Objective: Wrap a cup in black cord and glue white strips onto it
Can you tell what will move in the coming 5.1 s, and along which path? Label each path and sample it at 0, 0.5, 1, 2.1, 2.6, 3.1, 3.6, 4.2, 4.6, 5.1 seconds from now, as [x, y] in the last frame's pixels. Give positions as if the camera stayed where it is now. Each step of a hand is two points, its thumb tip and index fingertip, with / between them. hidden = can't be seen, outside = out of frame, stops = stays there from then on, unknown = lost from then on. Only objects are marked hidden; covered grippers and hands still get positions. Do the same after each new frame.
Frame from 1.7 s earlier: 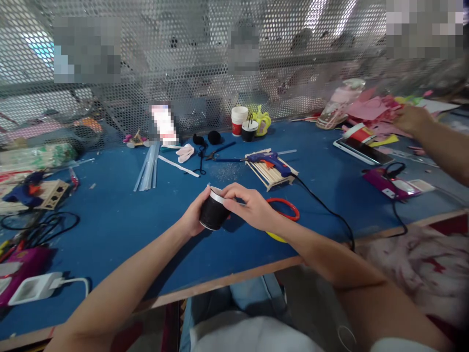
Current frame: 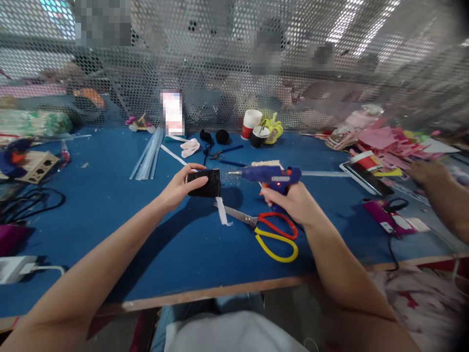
black cord-wrapped cup: [205, 183] [205, 185] [205, 184] [207, 188] [210, 191] [208, 188] [207, 188] [210, 192] stops
white ribbon strip: [221, 209] [222, 202] [224, 209] [225, 215] [226, 222] [223, 209] [226, 207] [220, 225] [225, 219] [228, 220]
blue hot glue gun: [271, 178] [259, 201] [260, 202] [267, 200] [270, 195] [266, 201] [267, 199] stops
left hand: [208, 177]/[206, 170] [206, 175]/[201, 174] [207, 176]/[200, 174] [208, 178]/[203, 176] [212, 181]/[206, 178] [207, 178]/[204, 177] [207, 179]/[205, 176] [209, 185]/[207, 178] stops
right hand: [263, 189]/[262, 190] [249, 208]/[250, 207] [251, 210]/[255, 209] [252, 207]/[258, 207] [254, 204]/[262, 213] [252, 210]/[257, 213] [253, 209]/[261, 219] stops

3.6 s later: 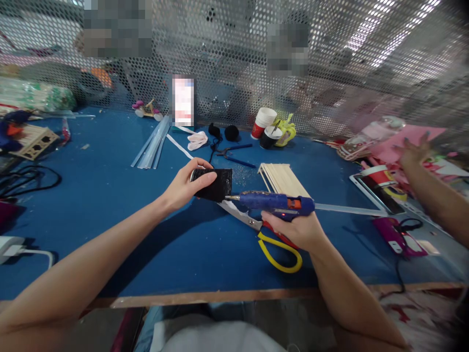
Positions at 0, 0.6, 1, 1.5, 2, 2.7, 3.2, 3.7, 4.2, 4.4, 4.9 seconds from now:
black cord-wrapped cup: [215, 185] [217, 190] [217, 190] [218, 191] [217, 189] [219, 192] [217, 188] [218, 191] [214, 183] [214, 186] [210, 195]
white ribbon strip: [233, 207] [225, 226] [232, 221] [235, 223] [228, 229] [231, 235] [232, 216] [232, 233] [227, 189] [225, 169] [225, 178]
blue hot glue gun: [279, 204] [284, 202] [282, 203] [281, 203] [286, 200] [287, 196] [283, 202] [288, 196] [294, 171] [290, 166] [280, 171]
left hand: [216, 175]/[213, 171] [218, 182]/[215, 174] [219, 183]/[215, 176] [220, 185]/[214, 176] [219, 184]/[214, 175] [221, 189]/[216, 178] [219, 179]/[214, 176] [221, 187]/[215, 176] [215, 169]/[213, 177] [214, 168]/[216, 179] [212, 175]/[214, 189]
right hand: [262, 214]/[270, 225] [265, 212]/[271, 224] [264, 214]/[272, 223] [264, 213]/[270, 221] [267, 210]/[279, 225] [268, 206]/[281, 221] [265, 212]/[271, 220] [268, 206]/[277, 220] [285, 181]/[287, 185] [287, 170]/[291, 181] [281, 174]/[290, 177]

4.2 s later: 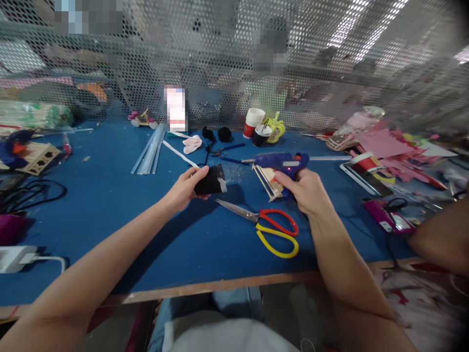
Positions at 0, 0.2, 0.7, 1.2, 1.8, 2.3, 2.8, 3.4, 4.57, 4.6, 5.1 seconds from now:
black cord-wrapped cup: [210, 181] [210, 184] [208, 192] [213, 197] [210, 210] [209, 215] [207, 221] [207, 223] [217, 204] [217, 204] [215, 195]
white ribbon strip: [223, 185] [219, 167] [219, 175] [222, 178] [216, 196] [217, 203] [217, 208] [217, 209] [229, 197] [230, 197] [227, 192]
blue hot glue gun: [282, 163] [280, 160] [272, 166] [277, 177] stops
left hand: [210, 168]/[208, 176] [209, 166]/[212, 177] [207, 173]/[211, 186] [211, 174]/[220, 192] [209, 186]/[204, 186] [212, 187]/[206, 190] [216, 193]/[209, 196] [217, 195]/[208, 197] [226, 219]/[219, 192] [226, 219]/[220, 192] [222, 209]/[215, 185]
right hand: [274, 173]/[277, 177] [277, 164]/[282, 173] [273, 168]/[281, 170] [224, 201]/[226, 201] [225, 211]/[231, 216] [224, 221]/[231, 226] [223, 227]/[225, 230] [224, 227]/[224, 231] [230, 205]/[231, 208] [230, 205]/[232, 209] [255, 186]/[253, 194]

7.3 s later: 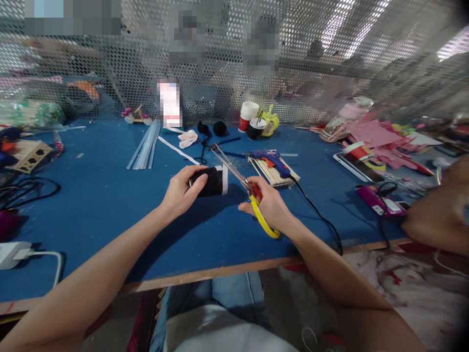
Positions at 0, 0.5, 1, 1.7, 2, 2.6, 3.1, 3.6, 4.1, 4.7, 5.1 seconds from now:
black cord-wrapped cup: [210, 182] [210, 181] [209, 176] [214, 198] [212, 202] [212, 206] [211, 211] [214, 204] stops
white ribbon strip: [225, 180] [224, 179] [224, 173] [223, 192] [222, 194] [223, 198] [224, 204] [225, 193] stops
red and yellow handled scissors: [252, 195] [254, 192] [255, 201] [261, 205] stops
left hand: [205, 176]/[208, 169] [205, 176]/[208, 169] [205, 182]/[208, 164] [217, 188]/[217, 181] [215, 184]/[211, 188] [217, 186]/[211, 190] [220, 190]/[225, 201] [220, 185]/[222, 195] [225, 190]/[221, 193] [227, 193]/[224, 189] [221, 186]/[223, 198]
right hand: [237, 205]/[245, 183] [241, 197]/[248, 184] [251, 202]/[252, 191] [225, 203]/[231, 208] [224, 206]/[230, 211] [225, 209]/[230, 212] [226, 216]/[231, 219] [232, 194]/[228, 199] [229, 197]/[228, 201] [235, 194]/[233, 204] [231, 196]/[233, 202]

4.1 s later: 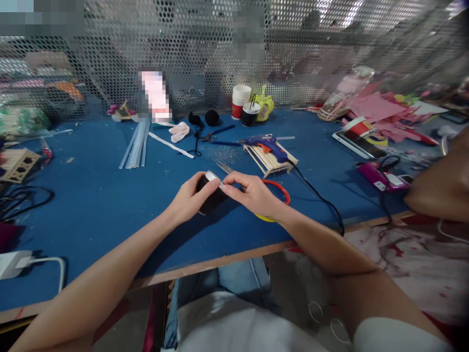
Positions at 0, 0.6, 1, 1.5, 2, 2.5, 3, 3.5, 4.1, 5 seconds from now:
black cord-wrapped cup: [212, 194] [214, 194] [212, 197] [212, 197] [215, 189] [211, 192] [206, 182] [203, 174] [206, 178] [205, 177]
white ribbon strip: [215, 179] [219, 183] [218, 180] [221, 183] [212, 191] [216, 182] [214, 172] stops
left hand: [218, 180]/[216, 184] [220, 183]/[219, 180] [214, 176]/[218, 189] [210, 173]/[224, 191] [218, 199]/[217, 172] [219, 189]/[217, 174] [215, 184]/[210, 166] [214, 183]/[204, 159] [210, 175]/[205, 165] [216, 186]/[205, 170]
right hand: [223, 187]/[223, 191] [229, 183]/[228, 194] [225, 186]/[228, 192] [231, 182]/[229, 192] [225, 209]/[228, 199] [225, 193]/[226, 189] [233, 187]/[229, 192] [219, 191]/[222, 183] [220, 186]/[221, 188] [259, 144]/[252, 147]

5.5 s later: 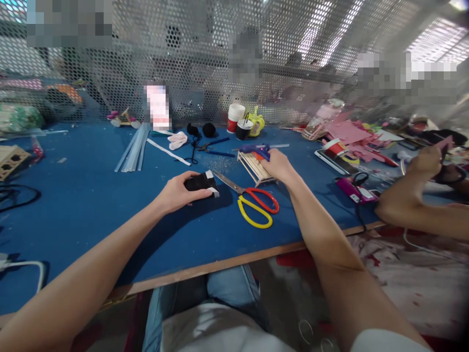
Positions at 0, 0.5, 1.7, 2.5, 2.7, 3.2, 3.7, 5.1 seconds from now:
white ribbon strip: [210, 177] [208, 179] [207, 183] [209, 193] [209, 193] [209, 192] [211, 193] [211, 181]
blue hot glue gun: [259, 152] [250, 166] [247, 181] [248, 180] [249, 179] [251, 179] stops
right hand: [262, 161]/[265, 155] [242, 180]/[241, 180] [242, 189]/[240, 195] [239, 191]/[239, 194] [239, 191]/[240, 195] [240, 191]/[247, 197] [240, 187]/[247, 196] [240, 188]/[251, 198]

